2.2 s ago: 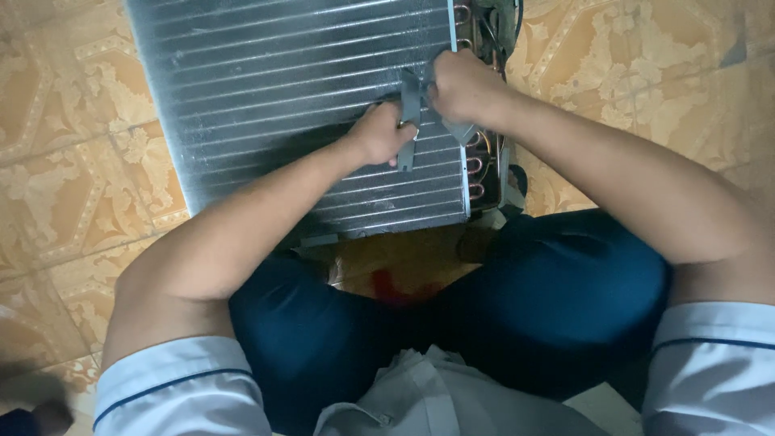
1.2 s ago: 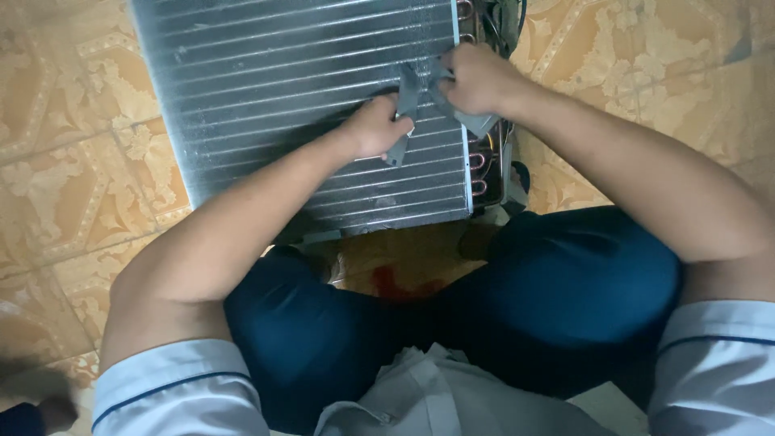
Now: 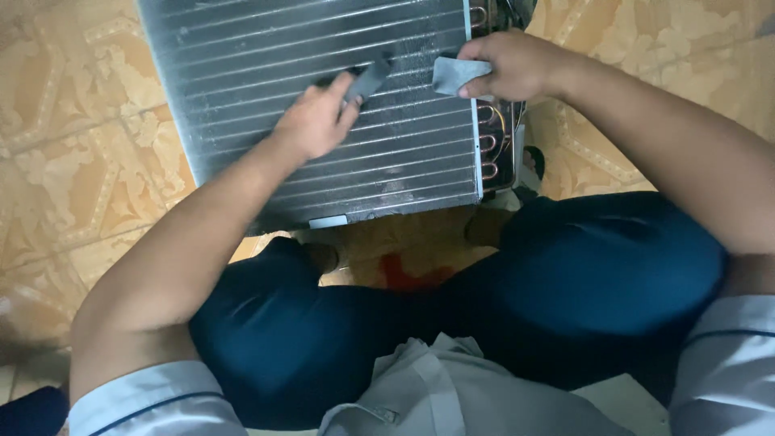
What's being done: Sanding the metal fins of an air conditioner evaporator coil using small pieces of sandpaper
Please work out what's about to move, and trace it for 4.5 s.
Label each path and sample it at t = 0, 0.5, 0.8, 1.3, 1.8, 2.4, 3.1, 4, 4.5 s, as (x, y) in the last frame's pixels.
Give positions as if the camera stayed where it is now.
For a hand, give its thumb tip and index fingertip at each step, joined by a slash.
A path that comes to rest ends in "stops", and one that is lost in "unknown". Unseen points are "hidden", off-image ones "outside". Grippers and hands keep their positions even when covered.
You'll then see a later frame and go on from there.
narrow bent gray strip: (363, 86) (379, 102) (377, 98) (368, 78) (368, 75) (371, 82) (371, 85) (370, 90) (368, 91)
wide gray sandpaper strip: (465, 76) (464, 79) (462, 68) (473, 52) (462, 45) (458, 50) (456, 55) (455, 63) (454, 63)
left hand: (354, 103)/(355, 91) (363, 112)/(369, 92) (370, 109)/(364, 83) (356, 110)/(348, 58) (363, 112)/(355, 56) (365, 118)/(362, 64) (368, 117)/(360, 66) (362, 125)/(361, 74) (361, 126)/(360, 77)
right hand: (468, 96)/(464, 74) (462, 96)/(466, 79) (455, 83)/(468, 75) (473, 90)/(466, 44) (477, 81)/(478, 33) (473, 82)/(470, 29) (469, 83)/(468, 37) (465, 85)/(465, 40) (465, 86)/(461, 42)

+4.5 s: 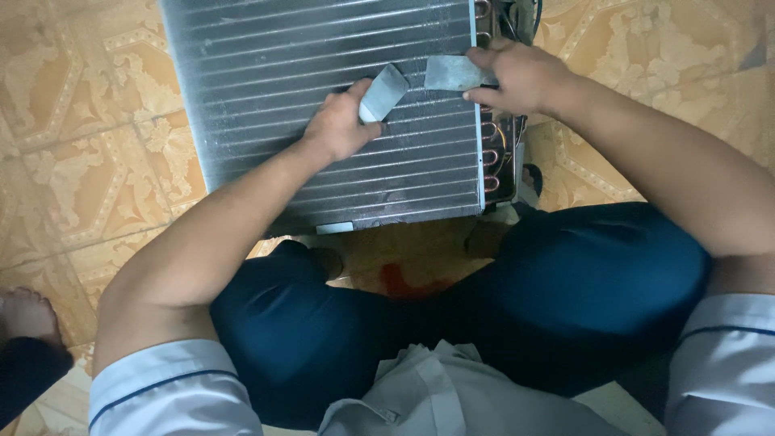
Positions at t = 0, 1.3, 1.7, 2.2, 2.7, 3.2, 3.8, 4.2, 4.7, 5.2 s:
wide gray sandpaper strip: (463, 73) (469, 71) (472, 80) (470, 83) (471, 88) (470, 87) (463, 78) stops
left hand: (371, 131)/(372, 84) (388, 123)/(371, 87) (389, 122)/(368, 86) (394, 117)/(369, 88) (392, 112)/(370, 89) (391, 115)/(373, 92) stops
right hand: (474, 94)/(470, 53) (478, 98)/(477, 54) (480, 106)/(481, 68) (480, 108)/(484, 75) (483, 112)/(485, 78) (483, 111)/(484, 76) (470, 105)/(473, 67) (470, 98)/(471, 58) (482, 93)/(481, 61) (487, 88)/(485, 68)

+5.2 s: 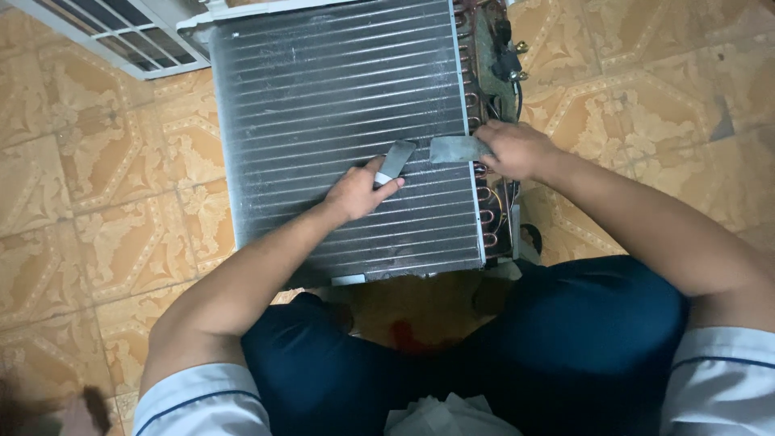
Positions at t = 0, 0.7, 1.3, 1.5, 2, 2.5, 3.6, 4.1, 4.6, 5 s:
narrow bent gray strip: (392, 166) (394, 171) (395, 172) (395, 172) (393, 172) (393, 172) (392, 177) (382, 190) stops
wide gray sandpaper strip: (464, 149) (465, 152) (465, 153) (466, 153) (467, 153) (467, 154) hidden hidden (580, 179) (497, 212)
left hand: (400, 182)/(385, 164) (398, 194)/(388, 164) (398, 194)/(388, 163) (396, 195)/(388, 164) (394, 194)/(386, 164) (392, 195)/(385, 164) (379, 198)/(382, 163) (366, 172)/(366, 160) (296, 299)/(289, 263) (289, 298)/(287, 267)

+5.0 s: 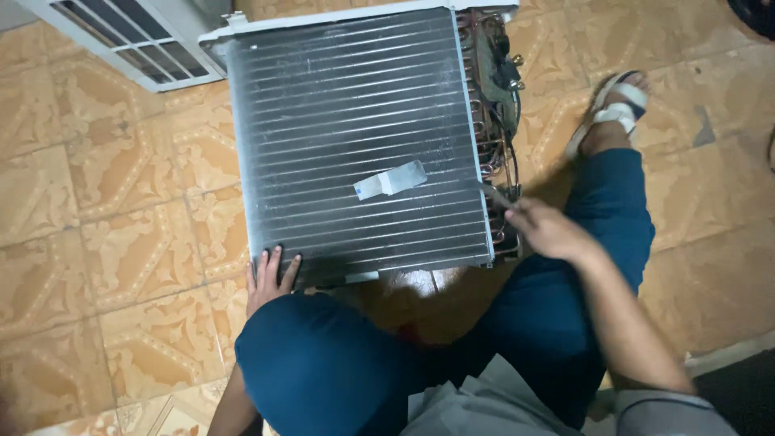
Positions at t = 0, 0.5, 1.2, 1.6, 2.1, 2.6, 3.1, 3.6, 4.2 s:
narrow bent gray strip: (391, 180) (391, 180) (391, 180) (391, 180) (391, 180) (398, 186) (412, 187) (401, 180) (397, 195)
wide gray sandpaper strip: (499, 199) (498, 215) (484, 210) (488, 219) (485, 212) (462, 185) (463, 183) (456, 181) (453, 182)
left hand: (304, 287)/(303, 255) (297, 280)/(299, 246) (302, 285)/(294, 248) (301, 288)/(292, 256) (240, 264)/(250, 239) (373, 208)/(371, 200) (403, 198)/(396, 174) (405, 171)/(401, 170) (398, 182)/(398, 187)
right hand: (513, 215)/(513, 219) (491, 224)/(489, 226) (486, 229)/(486, 233) (488, 237)/(488, 240) (483, 232)/(500, 226) (449, 204)/(475, 194) (453, 203)/(476, 185) (450, 202)/(468, 183) (449, 204)/(465, 185)

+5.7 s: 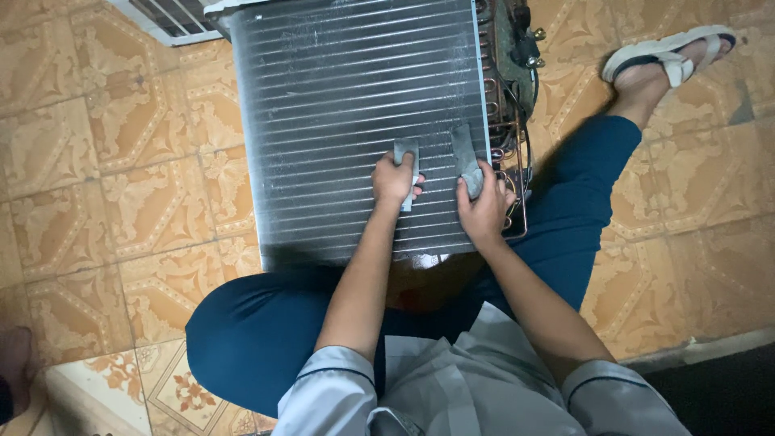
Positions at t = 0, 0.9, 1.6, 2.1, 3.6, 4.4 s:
narrow bent gray strip: (408, 171) (405, 170) (406, 171) (406, 170) (428, 157) (428, 154)
wide gray sandpaper strip: (467, 160) (466, 161) (465, 161) (467, 159) (485, 126) (477, 145)
left hand: (416, 157)/(414, 164) (408, 157)/(405, 160) (420, 157)/(415, 164) (409, 156)/(408, 162) (431, 156)/(432, 147) (428, 153)/(428, 149)
right hand: (460, 183)/(479, 163) (458, 184)/(477, 164) (459, 184)/(477, 164) (461, 184)/(479, 163) (468, 119)/(472, 102) (461, 136)/(462, 120)

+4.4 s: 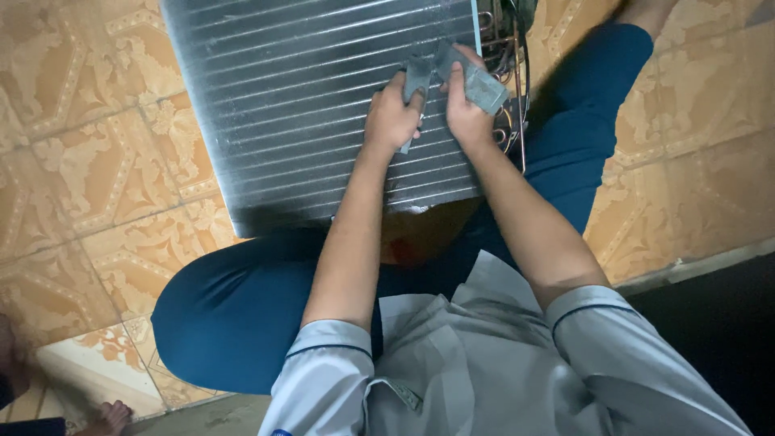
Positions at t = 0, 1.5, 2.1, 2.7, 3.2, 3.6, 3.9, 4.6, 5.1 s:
right hand: (454, 70)/(455, 48) (450, 70)/(449, 49) (444, 74)/(436, 55) (458, 70)/(457, 53) (458, 74)/(456, 55) (457, 75)/(454, 56) (456, 75)/(454, 56) (454, 76)/(451, 57) (446, 81)/(443, 62)

